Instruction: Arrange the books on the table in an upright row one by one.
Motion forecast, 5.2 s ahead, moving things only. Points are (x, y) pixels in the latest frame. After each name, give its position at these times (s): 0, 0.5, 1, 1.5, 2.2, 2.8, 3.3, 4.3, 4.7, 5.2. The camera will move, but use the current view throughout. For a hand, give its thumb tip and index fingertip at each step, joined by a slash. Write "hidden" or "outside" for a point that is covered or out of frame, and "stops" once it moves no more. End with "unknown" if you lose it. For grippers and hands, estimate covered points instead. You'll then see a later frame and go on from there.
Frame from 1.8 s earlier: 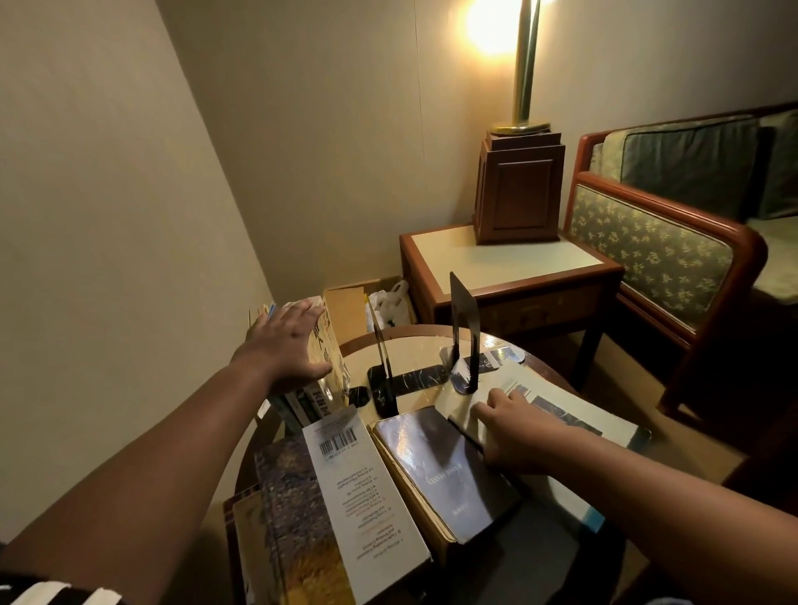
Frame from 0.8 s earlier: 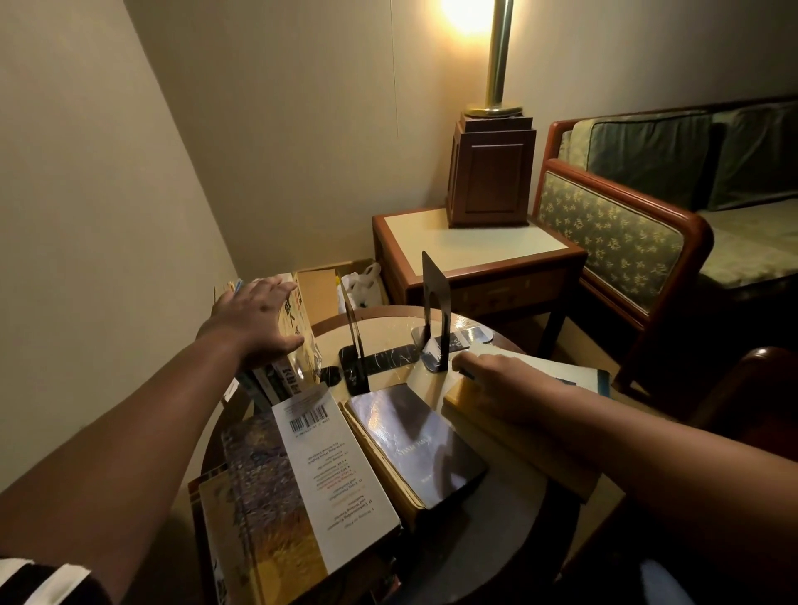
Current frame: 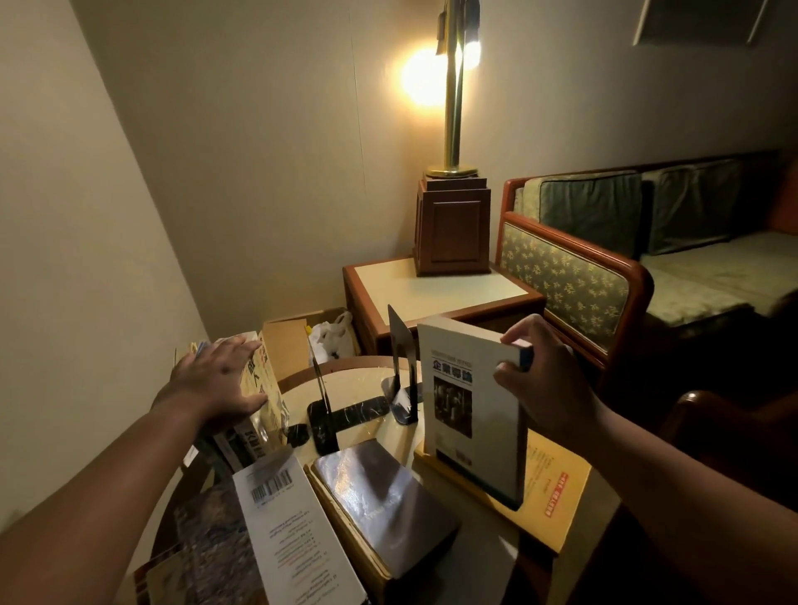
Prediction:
white paperback with dark cover photo: (471, 409) (460, 425) (381, 327) (297, 281) (291, 368) (263, 372) (258, 378) (266, 381) stops
yellow paperback with four cover pictures: (524, 480) (524, 480) (524, 480) (524, 480) (524, 480) (524, 480) (524, 480) (502, 461) (502, 448) (490, 427)
left hand: (268, 391)/(256, 333) (269, 391)/(256, 334) (275, 390)/(260, 333) (278, 397)/(252, 338) (250, 389)/(247, 333) (252, 398)/(238, 332) (261, 407)/(236, 337) (274, 402)/(257, 335) stops
right hand: (495, 358)/(504, 334) (469, 390)/(449, 373) (392, 287)/(376, 252) (308, 268)/(296, 229) (270, 341)/(266, 316) (253, 364)/(249, 370) (258, 385)/(257, 380) (420, 483)/(415, 432) (437, 476)/(413, 442) (448, 394)/(432, 366)

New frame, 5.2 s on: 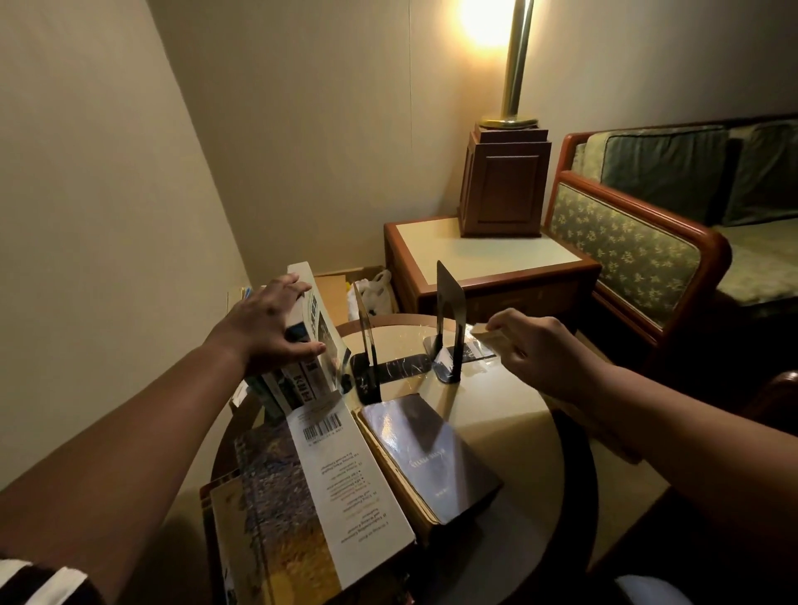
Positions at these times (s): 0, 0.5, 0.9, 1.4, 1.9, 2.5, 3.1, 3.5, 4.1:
yellow paperback with four cover pictures: (555, 389) (516, 378) (532, 387) (510, 372) (384, 206) (326, 305) (303, 319) (309, 320) (310, 324)
left hand: (325, 348)/(308, 284) (324, 346)/(308, 283) (325, 345)/(309, 283) (326, 346)/(308, 283) (324, 348)/(308, 281) (321, 345)/(303, 274) (305, 332)/(300, 269) (323, 344)/(301, 276) (326, 342)/(305, 275)
right hand: (501, 355)/(487, 325) (539, 317)/(551, 308) (544, 358)/(517, 338) (513, 320)/(491, 298) (415, 150)/(406, 120) (326, 265)/(319, 248) (307, 281)/(310, 289) (325, 323)/(315, 355) (333, 330)/(324, 347)

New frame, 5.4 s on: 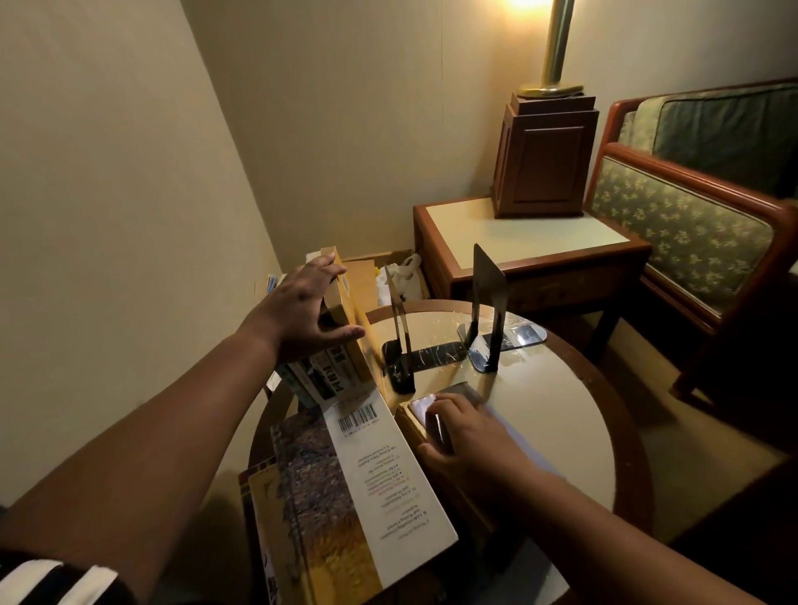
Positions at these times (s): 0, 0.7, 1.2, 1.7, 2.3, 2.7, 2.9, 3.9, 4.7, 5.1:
thick blue book: (480, 459) (501, 468) (507, 485) (516, 431) (512, 395) (514, 398) (512, 398) (407, 206) (363, 236) (380, 312)
right hand: (418, 444)/(423, 416) (477, 421)/(473, 383) (485, 425)/(469, 397) (504, 377)/(492, 342) (519, 382)/(516, 319) (507, 357)/(469, 330) (505, 358)/(466, 336) (434, 172)/(430, 130) (364, 205)/(356, 169) (363, 267)/(348, 246)

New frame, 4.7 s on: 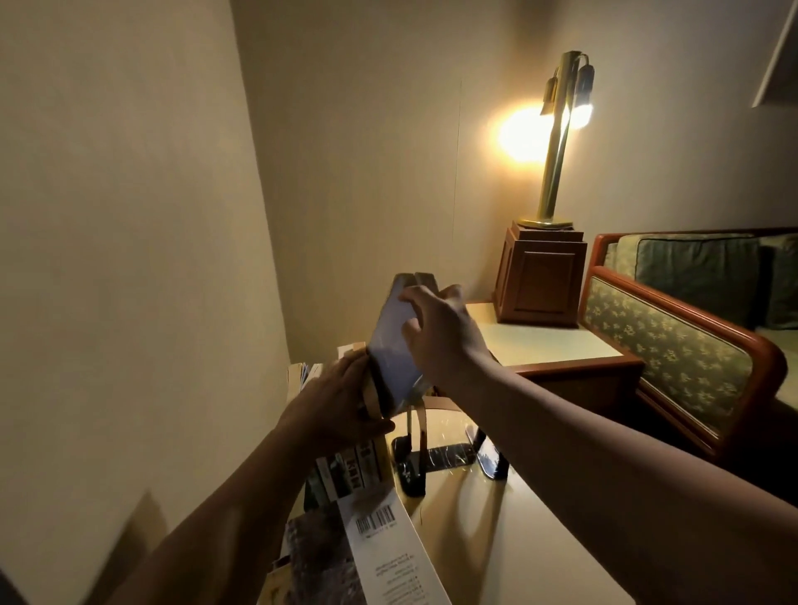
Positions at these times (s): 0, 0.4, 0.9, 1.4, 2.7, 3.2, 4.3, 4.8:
thick blue book: (401, 343) (404, 410) (401, 434) (403, 435) (397, 435) (400, 436) (406, 437) (412, 447)
hardcover with landscape photo and white barcode panel: (362, 555) (362, 555) (362, 555) (362, 555) (362, 555) (362, 555) (362, 555) (376, 603)
left hand: (393, 423)/(378, 350) (390, 425)/(364, 352) (374, 425)/(366, 354) (388, 426)/(367, 353) (392, 427)/(371, 355) (404, 435)/(388, 365) (407, 427)/(422, 378) (416, 423)/(422, 381)
right hand: (405, 317)/(401, 288) (392, 367)/(379, 346) (386, 401)/(396, 373) (416, 466)/(420, 453) (404, 482)/(411, 460) (421, 441)/(403, 446) (404, 489)/(407, 452) (403, 503)/(405, 507)

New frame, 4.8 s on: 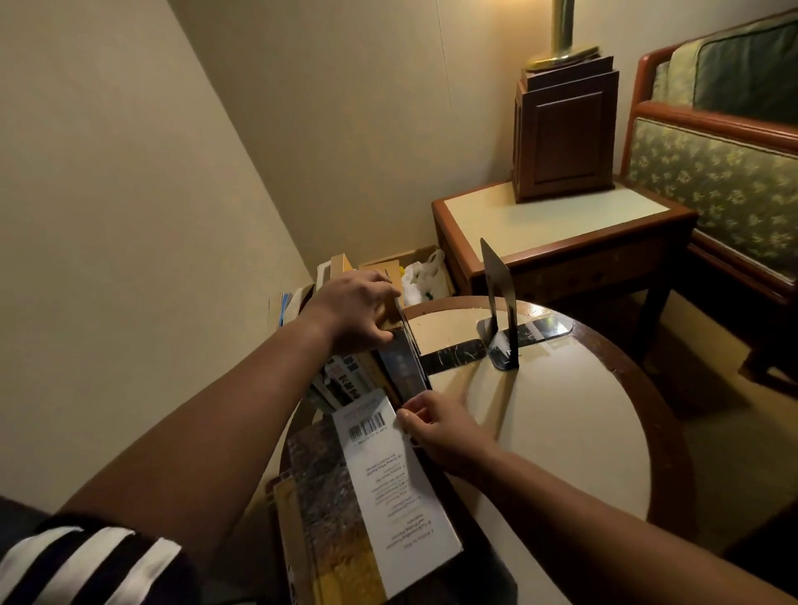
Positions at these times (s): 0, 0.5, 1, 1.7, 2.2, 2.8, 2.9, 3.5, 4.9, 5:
hardcover with landscape photo and white barcode panel: (370, 499) (397, 500) (402, 496) (456, 480) (488, 434) (496, 375) (480, 358) (429, 312) (427, 343) (430, 349)
yellow book with round pendant picture: (289, 536) (289, 536) (289, 536) (289, 536) (289, 536) (289, 536) (289, 536) (289, 536) (289, 536) (360, 545)
left hand: (396, 333)/(401, 287) (393, 334)/(398, 288) (392, 336)/(397, 289) (393, 335)/(397, 288) (393, 335)/(397, 289) (396, 336)/(399, 291) (396, 337)/(399, 291) (394, 332)/(398, 290) (416, 324)/(424, 278) (416, 324)/(423, 278)
right hand: (392, 410)/(399, 412) (396, 435)/(414, 406) (319, 467)/(375, 449) (397, 459)/(398, 417) (434, 392)/(410, 349) (464, 331)/(470, 279) (456, 319)/(470, 270) (416, 311)/(435, 280) (417, 423)/(409, 407) (384, 442)/(376, 421)

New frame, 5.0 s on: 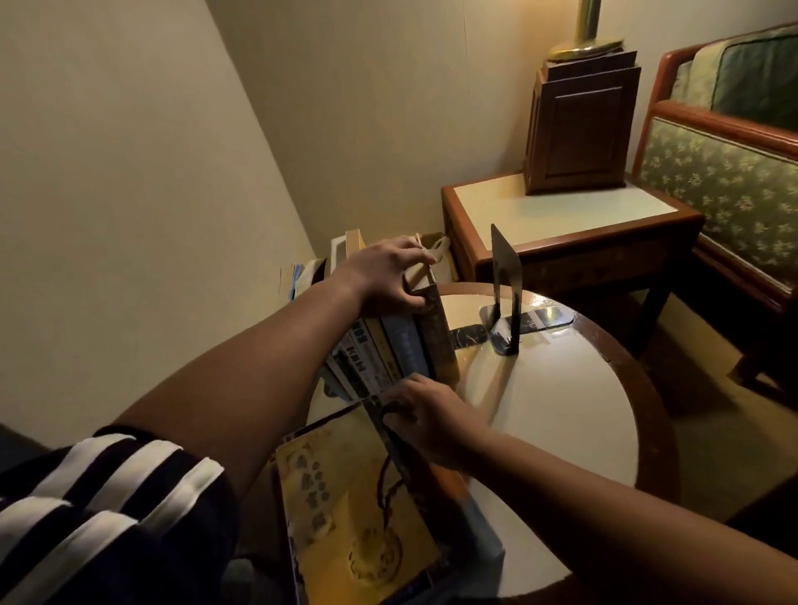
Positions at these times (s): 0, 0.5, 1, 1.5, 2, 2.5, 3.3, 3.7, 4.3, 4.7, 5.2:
yellow book with round pendant picture: (359, 505) (383, 504) (455, 467) (527, 343) (475, 298) (453, 302) (457, 314) (453, 315) (453, 326) stops
orange-yellow book with large black Chinese title: hidden (354, 476) (354, 476) (354, 476) (354, 476) (354, 476) (354, 476) (354, 476) (392, 495) (420, 483) (522, 464)
left hand: (425, 301)/(434, 257) (427, 299)/(435, 257) (426, 300)/(436, 256) (427, 303)/(437, 258) (432, 302)/(437, 254) (430, 301)/(438, 251) (453, 297)/(452, 260) (453, 310)/(448, 264) (456, 306)/(449, 265) stops
right hand: (387, 411)/(380, 392) (381, 439)/(382, 388) (492, 397)/(474, 376) (526, 316)/(508, 279) (484, 278)/(473, 252) (452, 278)/(441, 268) (461, 348)/(454, 316) (455, 368)/(450, 347) (359, 457)/(363, 392) (407, 441)/(411, 381) (511, 416)/(494, 373)

